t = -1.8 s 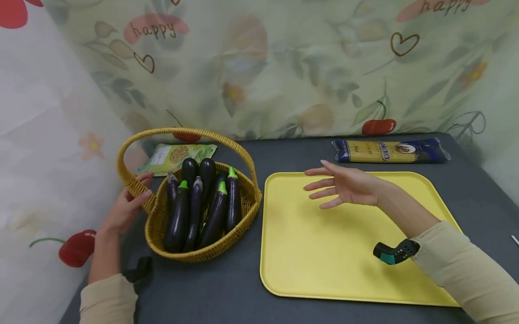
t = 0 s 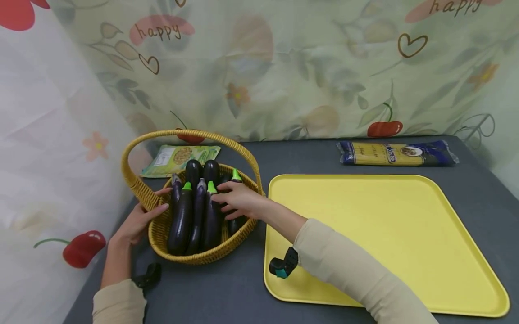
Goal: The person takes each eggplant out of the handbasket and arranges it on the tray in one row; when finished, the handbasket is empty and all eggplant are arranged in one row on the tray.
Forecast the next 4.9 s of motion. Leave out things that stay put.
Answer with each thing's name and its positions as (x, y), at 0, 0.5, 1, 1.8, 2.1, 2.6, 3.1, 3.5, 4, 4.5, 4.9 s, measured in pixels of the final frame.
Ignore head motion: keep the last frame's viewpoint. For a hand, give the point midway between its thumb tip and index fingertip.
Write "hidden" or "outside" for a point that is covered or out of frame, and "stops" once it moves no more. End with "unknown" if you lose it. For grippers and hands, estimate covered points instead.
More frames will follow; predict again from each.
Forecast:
dark eggplant with green stem: (212, 219) (208, 219) (207, 208) (247, 242) (269, 233) (290, 204) (282, 218) (281, 223) (279, 225) stops
right hand: (216, 191) (207, 199) (211, 185) (244, 211) (263, 204) (286, 182) (280, 196) (279, 201) stops

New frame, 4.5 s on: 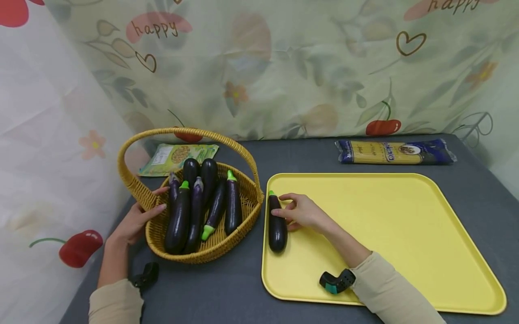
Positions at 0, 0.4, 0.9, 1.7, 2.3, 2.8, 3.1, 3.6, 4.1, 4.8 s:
dark eggplant with green stem: (233, 204) (233, 204) (233, 204) (233, 204) (231, 205) (228, 206) (229, 206) (219, 206) (217, 206) (213, 200)
right hand: (275, 204) (276, 202) (283, 191) (229, 194) (229, 178) (234, 174) (235, 175) (224, 182) (217, 198) (215, 190)

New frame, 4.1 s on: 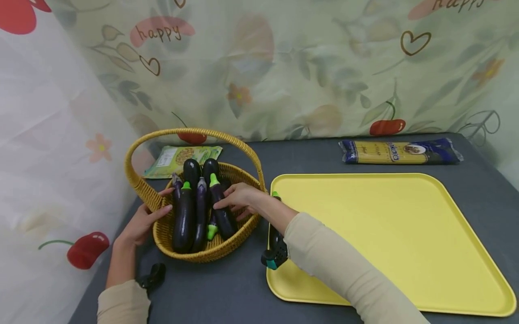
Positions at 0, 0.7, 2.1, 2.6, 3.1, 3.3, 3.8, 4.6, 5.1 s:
dark eggplant with green stem: (222, 209) (218, 203) (213, 204) (216, 206) (238, 224) (257, 241) (301, 237) (297, 222) (296, 223)
right hand: (221, 199) (219, 191) (214, 189) (218, 188) (236, 205) (251, 221) (292, 220) (292, 205) (294, 203)

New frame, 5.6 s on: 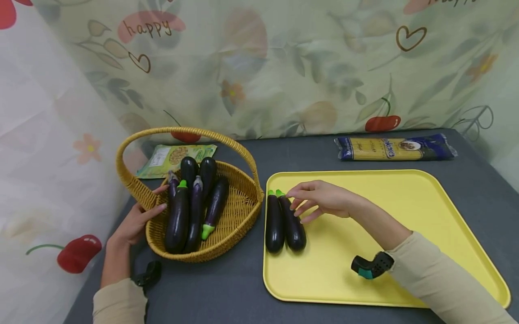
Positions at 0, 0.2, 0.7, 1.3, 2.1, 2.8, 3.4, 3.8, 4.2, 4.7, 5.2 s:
dark eggplant with green stem: (217, 206) (217, 206) (217, 206) (217, 206) (216, 207) (215, 207) (217, 205) (217, 199) (214, 196) (211, 213) (245, 229)
right hand: (288, 195) (276, 198) (238, 202) (223, 193) (226, 187) (220, 191) (220, 190) (223, 182) (219, 180) (217, 193) (246, 207)

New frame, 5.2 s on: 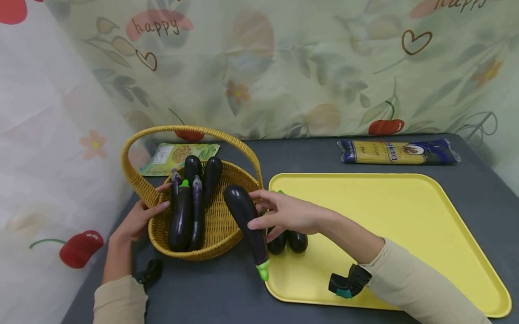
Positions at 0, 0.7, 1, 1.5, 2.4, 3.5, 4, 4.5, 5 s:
dark eggplant with green stem: (249, 227) (302, 219) (312, 213) (311, 214) (306, 207) stops
right hand: (249, 206) (298, 201) (308, 197) (306, 197) (312, 189) (255, 198) (222, 201) (209, 199) (206, 200)

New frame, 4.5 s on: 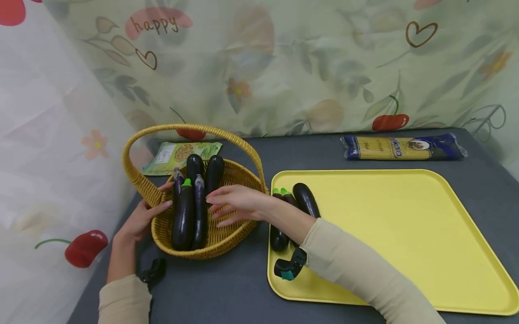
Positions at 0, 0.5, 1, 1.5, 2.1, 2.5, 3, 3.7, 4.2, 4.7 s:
dark eggplant with grey-purple stem: (200, 212) (200, 212) (201, 212) (199, 213) (198, 212) (199, 211) (202, 195) (212, 195) (232, 218) (273, 232)
right hand: (211, 198) (208, 199) (205, 201) (204, 204) (204, 204) (203, 203) (203, 185) (214, 179) (232, 199) (265, 212)

